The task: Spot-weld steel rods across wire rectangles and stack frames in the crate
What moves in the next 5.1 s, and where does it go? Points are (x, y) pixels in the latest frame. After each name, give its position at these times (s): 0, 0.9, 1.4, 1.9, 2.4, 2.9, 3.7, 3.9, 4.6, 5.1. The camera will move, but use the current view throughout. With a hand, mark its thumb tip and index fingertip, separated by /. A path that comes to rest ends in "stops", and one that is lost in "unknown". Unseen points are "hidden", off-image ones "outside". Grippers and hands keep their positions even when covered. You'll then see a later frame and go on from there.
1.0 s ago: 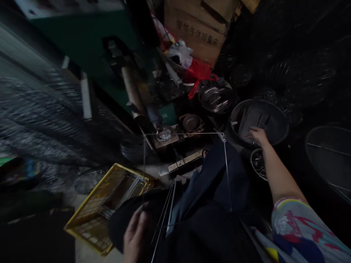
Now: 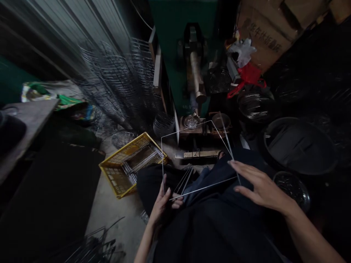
rectangular wire frame: (197, 157) (206, 160) (208, 158) (209, 159) (208, 158) (211, 157) (207, 151) (199, 128) (188, 99) (189, 100)
straight steel rod: (229, 148) (207, 156) (201, 159) (203, 158) (204, 156) (208, 156) (205, 151) (199, 128) (187, 96) (188, 98)
left hand: (173, 190)/(165, 179) (179, 189)/(171, 177) (180, 189)/(172, 175) (179, 191)/(173, 176) (179, 192)/(170, 178) (181, 194)/(172, 178) (181, 184)/(171, 170) (179, 156)/(170, 144) (174, 122)/(164, 114) (174, 121)/(165, 115)
right hand: (237, 187)/(230, 164) (211, 189)/(205, 169) (208, 197)/(201, 175) (211, 196)/(204, 176) (213, 199)/(204, 176) (217, 201)/(207, 177) (213, 188)/(207, 166) (205, 158)/(204, 139) (203, 117)/(202, 106) (202, 116)/(203, 105)

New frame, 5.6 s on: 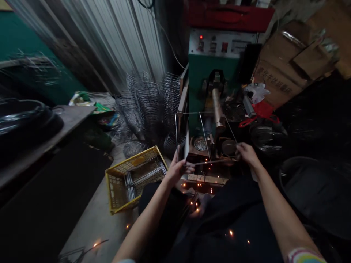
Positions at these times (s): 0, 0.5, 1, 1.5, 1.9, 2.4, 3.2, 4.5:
rectangular wire frame: (206, 137) (202, 186) (221, 170) (222, 167) (221, 171) (217, 168) (212, 153) (214, 145)
straight steel rod: (205, 137) (199, 185) hidden hidden hidden hidden hidden hidden
small metal pin: hidden hidden hidden hidden hidden (322, 217) (214, 153) (215, 147)
left hand: (186, 161)/(178, 150) (152, 155)/(168, 153) (213, 175)/(206, 178) (213, 174)/(209, 177) (212, 178)/(207, 181) (207, 174)/(203, 180) (198, 166)/(196, 172) (200, 160)/(199, 167)
right hand: (237, 146)/(235, 148) (244, 217)/(243, 219) (312, 232)/(315, 236) (322, 251)/(323, 254) (332, 250)/(329, 254) (315, 214)/(316, 211) (214, 154)/(214, 158) (215, 147)/(216, 153)

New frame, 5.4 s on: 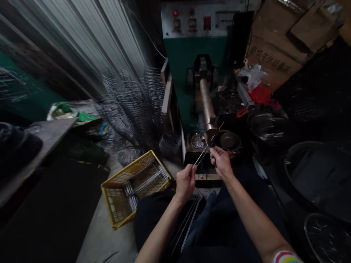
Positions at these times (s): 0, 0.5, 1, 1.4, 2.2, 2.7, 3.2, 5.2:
rectangular wire frame: (209, 145) (214, 140) (213, 139) (186, 165) (139, 184) (143, 184) (143, 184) hidden
small metal pin: (210, 148) (215, 143) (213, 142) (207, 168) hidden hidden hidden hidden
left hand: (195, 166)/(195, 174) (198, 158)/(196, 166) (196, 154)/(196, 160) (187, 182)/(186, 184) (113, 199)/(114, 199) unknown
right hand: (210, 148)/(211, 152) (215, 144)/(216, 150) (215, 142)/(216, 149) (230, 182)/(231, 184) unknown

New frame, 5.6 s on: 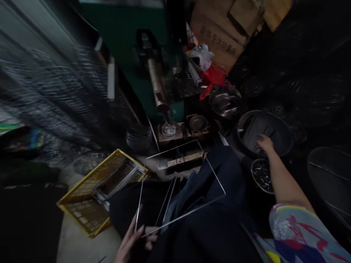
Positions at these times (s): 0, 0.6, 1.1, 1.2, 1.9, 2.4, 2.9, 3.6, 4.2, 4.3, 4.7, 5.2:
rectangular wire frame: (178, 186) (180, 170) (179, 167) (183, 166) (183, 168) (186, 166) (185, 167) (180, 168) (184, 166) (185, 166) (186, 164) (186, 162)
straight steel rod: hidden (226, 145) (201, 154) (196, 156) (182, 163) (169, 169) (178, 165) (177, 167) (181, 165) (182, 164) (183, 162) (183, 161)
left hand: (150, 224)/(142, 207) (154, 213)/(146, 199) (156, 213)/(147, 197) (157, 211)/(149, 196) (154, 213)/(147, 196) (157, 212)/(149, 195) (158, 213)/(149, 197) (152, 219)/(145, 199) (156, 219)/(145, 199) (156, 219)/(145, 199) (156, 218)/(147, 196) (156, 218)/(150, 195)
right hand: (259, 141)/(259, 136) (236, 158)/(231, 149) (212, 189)/(202, 170) (211, 191)/(199, 173) (195, 195)/(186, 180) (186, 203)/(175, 187) (189, 201)/(178, 186) (193, 205)/(181, 188) (197, 206)/(184, 189) (198, 205)/(185, 189) (198, 203)/(186, 187) (197, 202)/(187, 185)

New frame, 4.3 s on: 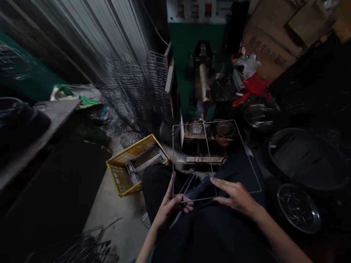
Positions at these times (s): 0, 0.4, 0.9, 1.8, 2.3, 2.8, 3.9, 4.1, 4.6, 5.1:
rectangular wire frame: (212, 160) (213, 158) (214, 157) (198, 105) (198, 103) (198, 114) (219, 134) (224, 139) (214, 141) (213, 144)
straight steel rod: (210, 158) (211, 156) (211, 155) (196, 102) (195, 100) (197, 113) hidden hidden hidden hidden
left hand: (181, 195)/(172, 177) (182, 194)/(174, 175) (182, 194)/(177, 175) (179, 127)/(172, 117) (180, 124)/(173, 116) (177, 137)/(171, 127) unknown
right hand: (217, 199)/(210, 179) (218, 197)/(211, 178) (218, 195)/(212, 176) (208, 123)/(208, 112) (207, 120)/(208, 112) (227, 122)/(227, 126) (278, 164)/(277, 163) (289, 202)/(290, 203) (303, 206)/(301, 205) (300, 202)/(303, 198)

